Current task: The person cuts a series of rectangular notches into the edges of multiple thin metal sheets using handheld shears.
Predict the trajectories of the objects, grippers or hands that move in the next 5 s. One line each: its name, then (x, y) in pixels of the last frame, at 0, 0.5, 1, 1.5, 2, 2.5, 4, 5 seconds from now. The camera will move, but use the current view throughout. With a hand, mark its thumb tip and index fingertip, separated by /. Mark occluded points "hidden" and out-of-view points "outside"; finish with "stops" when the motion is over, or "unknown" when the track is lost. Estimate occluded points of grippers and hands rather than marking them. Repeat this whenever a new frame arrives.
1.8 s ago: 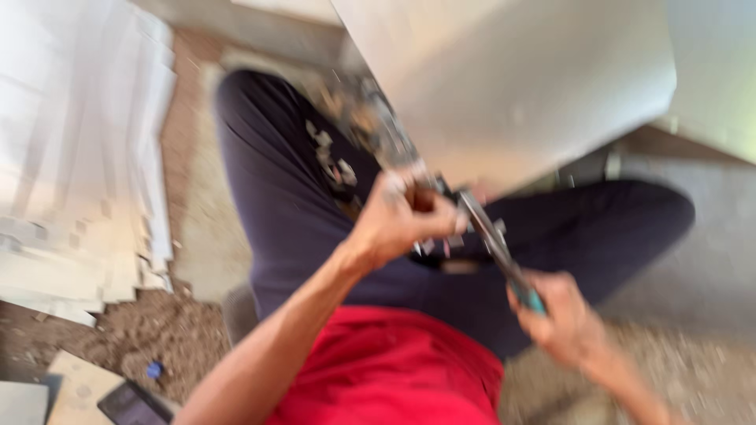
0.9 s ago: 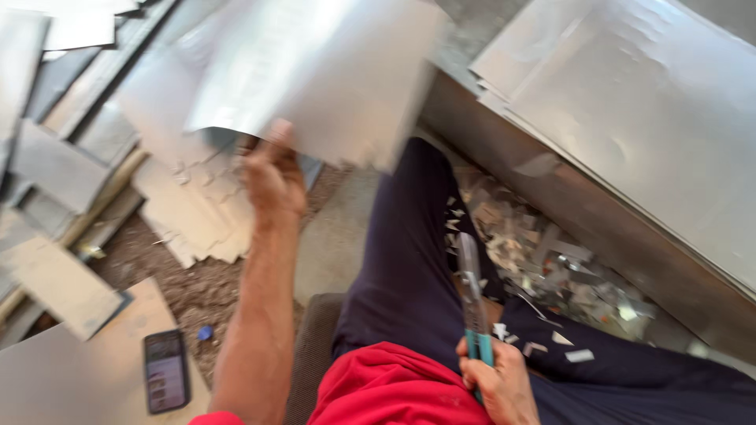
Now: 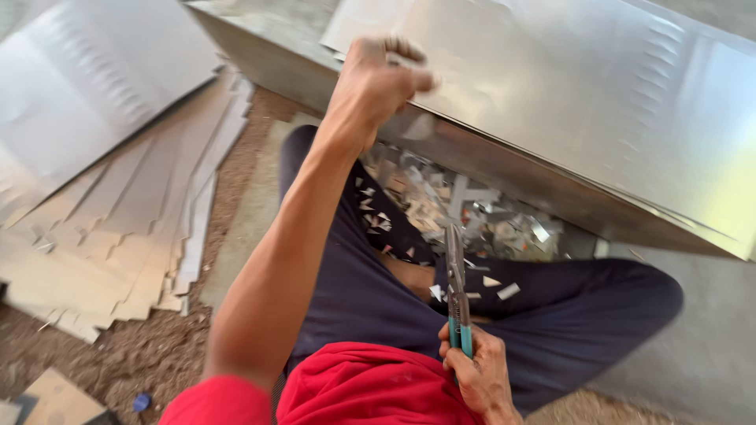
teal-handled metal shears: (457, 295) (499, 303) (473, 275) (477, 261) (539, 348) (486, 271) (524, 311) (493, 290)
thin embossed metal sheet: (579, 100) (551, 97) (475, 136) (449, 130) (505, 139) (518, 162) (536, 171) (492, 165)
left hand: (413, 93)/(405, 69) (429, 173)/(420, 159) (401, 213)/(403, 205) (399, 220)/(375, 213) (473, 181)/(478, 220) (447, 197)/(452, 201) (544, 243)/(535, 242) (459, 240)/(453, 200)
right hand: (455, 351)/(446, 340) (485, 346)/(479, 341) (505, 337)/(480, 310) (513, 294)/(517, 297) (537, 401)/(526, 397) (494, 333)/(475, 313) (496, 364)/(485, 341) (517, 352)/(483, 308)

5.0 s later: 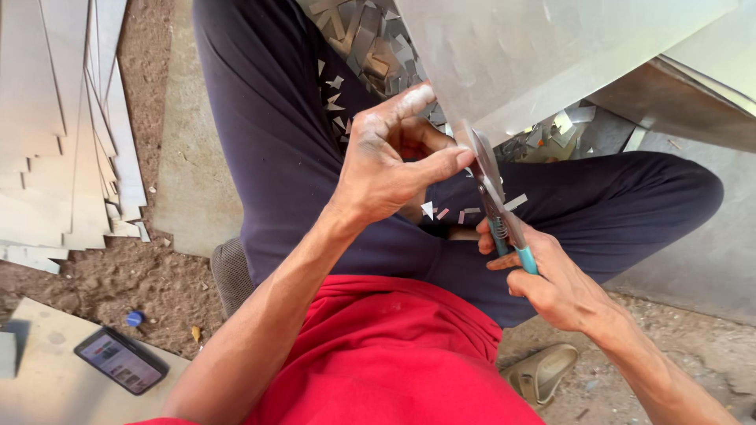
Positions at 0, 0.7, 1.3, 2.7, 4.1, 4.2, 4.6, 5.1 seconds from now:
teal-handled metal shears: (497, 207) (513, 203) (521, 219) (523, 204) (513, 203) (514, 211) (539, 249) (548, 227)
thin embossed metal sheet: (543, 50) (497, 50) hidden hidden outside outside outside (550, 6)
left hand: (462, 156)/(456, 91) (460, 138)/(441, 104) (475, 93)/(479, 117) (158, 328)/(67, 337) (155, 244)/(145, 242) (239, 184)/(233, 176) (507, 85)/(482, 105) (614, 155)/(594, 174)
right hand: (517, 281)/(482, 226) (514, 269)/(503, 262) (510, 280)/(497, 272) (517, 253)/(506, 239) (500, 259)/(491, 248) (497, 266)/(489, 253) (494, 289)/(487, 272) (504, 271)/(501, 226)

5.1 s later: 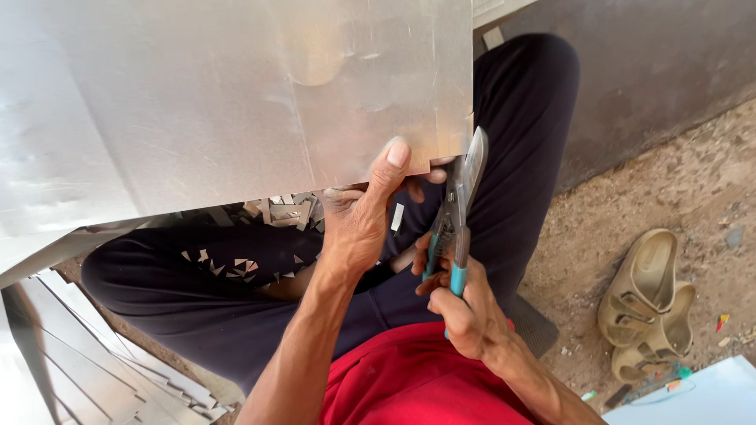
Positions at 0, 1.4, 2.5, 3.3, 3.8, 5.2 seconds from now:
teal-handled metal shears: (457, 213) (488, 211) (399, 232) (373, 234) (379, 241) (414, 238)
thin embossed metal sheet: (236, 94) (237, 77) (280, 11) (292, 100) (261, 141) (268, 180)
left hand: (403, 149)/(427, 156) (421, 171)/(413, 165) (223, 225)/(235, 217) (249, 245)/(259, 233) (170, 232)/(216, 225) (365, 197)/(367, 180)
right hand: (438, 296)/(418, 245) (490, 277)/(478, 271) (437, 306)/(412, 281) (407, 303)/(394, 289) (422, 294)/(414, 283) (404, 310)/(390, 283)

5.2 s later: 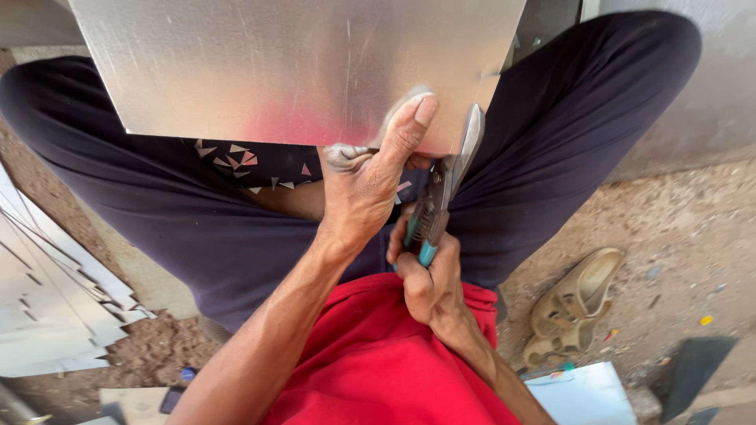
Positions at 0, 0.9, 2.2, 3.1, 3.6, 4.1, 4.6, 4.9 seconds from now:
teal-handled metal shears: (442, 189) (485, 165) (398, 167) (459, 205) (455, 189) (454, 194) (480, 204) (480, 190)
thin embossed metal sheet: (301, 65) outside outside outside outside outside outside (324, 10)
left hand: (422, 124)/(421, 108) (315, 139)/(289, 92) (314, 138)/(268, 79) (314, 116)/(286, 97) (327, 120)/(293, 33) (345, 105)/(343, 98) (241, 164)/(269, 87) (418, 109)/(443, 116)
right hand: (408, 258)/(398, 227) (508, 234)/(495, 220) (416, 262)/(398, 216) (461, 274)/(447, 263) (460, 261)/(443, 246) (457, 262)/(443, 248) (459, 267)/(445, 250) (462, 266)/(441, 222)

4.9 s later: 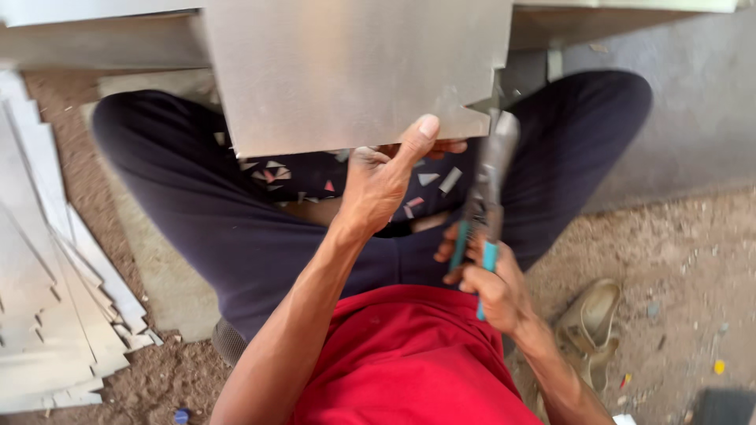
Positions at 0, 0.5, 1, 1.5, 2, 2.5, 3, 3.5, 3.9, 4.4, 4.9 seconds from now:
teal-handled metal shears: (483, 207) (474, 197) (469, 205) (468, 202) (376, 202) (382, 174) (404, 183) (392, 177) (396, 179) (398, 177) (437, 199)
thin embossed metal sheet: (354, 68) (356, 83) (361, 84) (365, 88) (408, 45) (334, 99) (322, 113) (322, 113) (322, 113) (322, 113) outside
left hand: (434, 126)/(451, 138) (438, 131)/(454, 143) (444, 126)/(442, 141) (452, 123)/(447, 141) (279, 150)/(276, 136) (297, 139)/(278, 138) (177, 318)/(150, 327) (210, 423)/outside (213, 421)/outside (142, 370)/(131, 363) (253, 25)/(284, 66)
right hand: (471, 274)/(450, 238) (461, 272)/(444, 239) (456, 273)/(442, 254) (453, 265)/(441, 258) (412, 271)/(387, 249) (401, 240)/(399, 237) (430, 243)/(420, 236) (424, 231)/(412, 226) (425, 233)/(412, 227) (424, 232)/(411, 226) (445, 255)/(434, 251)

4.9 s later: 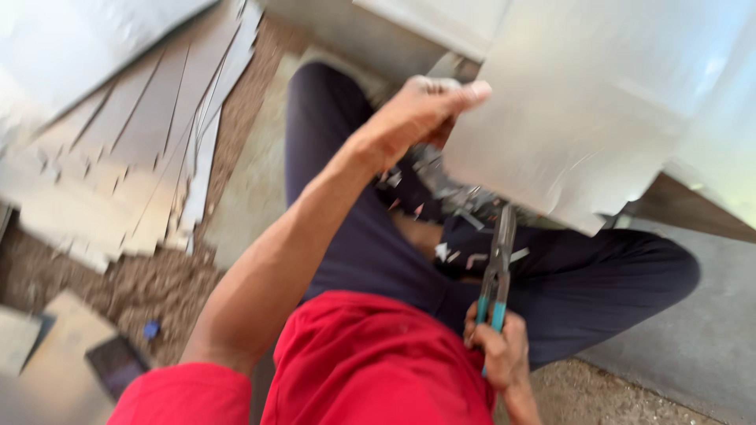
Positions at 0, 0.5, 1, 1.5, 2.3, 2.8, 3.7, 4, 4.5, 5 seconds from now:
teal-handled metal shears: (496, 277) (492, 300) (509, 259) (504, 263) (523, 282) (501, 265) (496, 277) (535, 310) (515, 305) (518, 299)
thin embossed metal sheet: (591, 100) (619, 46) (560, 18) (125, 38) (253, 145) stops
thin embossed metal sheet: (723, 142) (723, 142) (723, 142) (723, 142) (680, 49) (596, 145) (534, 147) (488, 157) (464, 161) (460, 168)
left hand: (481, 91)/(469, 123) (620, 233)/(591, 214) (524, 63)/(520, 95) outside (518, 75)/(504, 58) (490, 186)/(487, 156) (465, 130)/(462, 121) (544, 221)/(546, 227) (533, 240)/(531, 237) (530, 244)/(528, 242)
right hand: (480, 326)/(469, 318) (477, 325)/(469, 311) (488, 317)/(481, 303) (489, 314)/(479, 300) (501, 338)/(496, 315) (483, 327)/(468, 296) (499, 333)/(485, 317) (498, 366)/(483, 316) (476, 350)/(475, 300) (479, 336)/(471, 314)

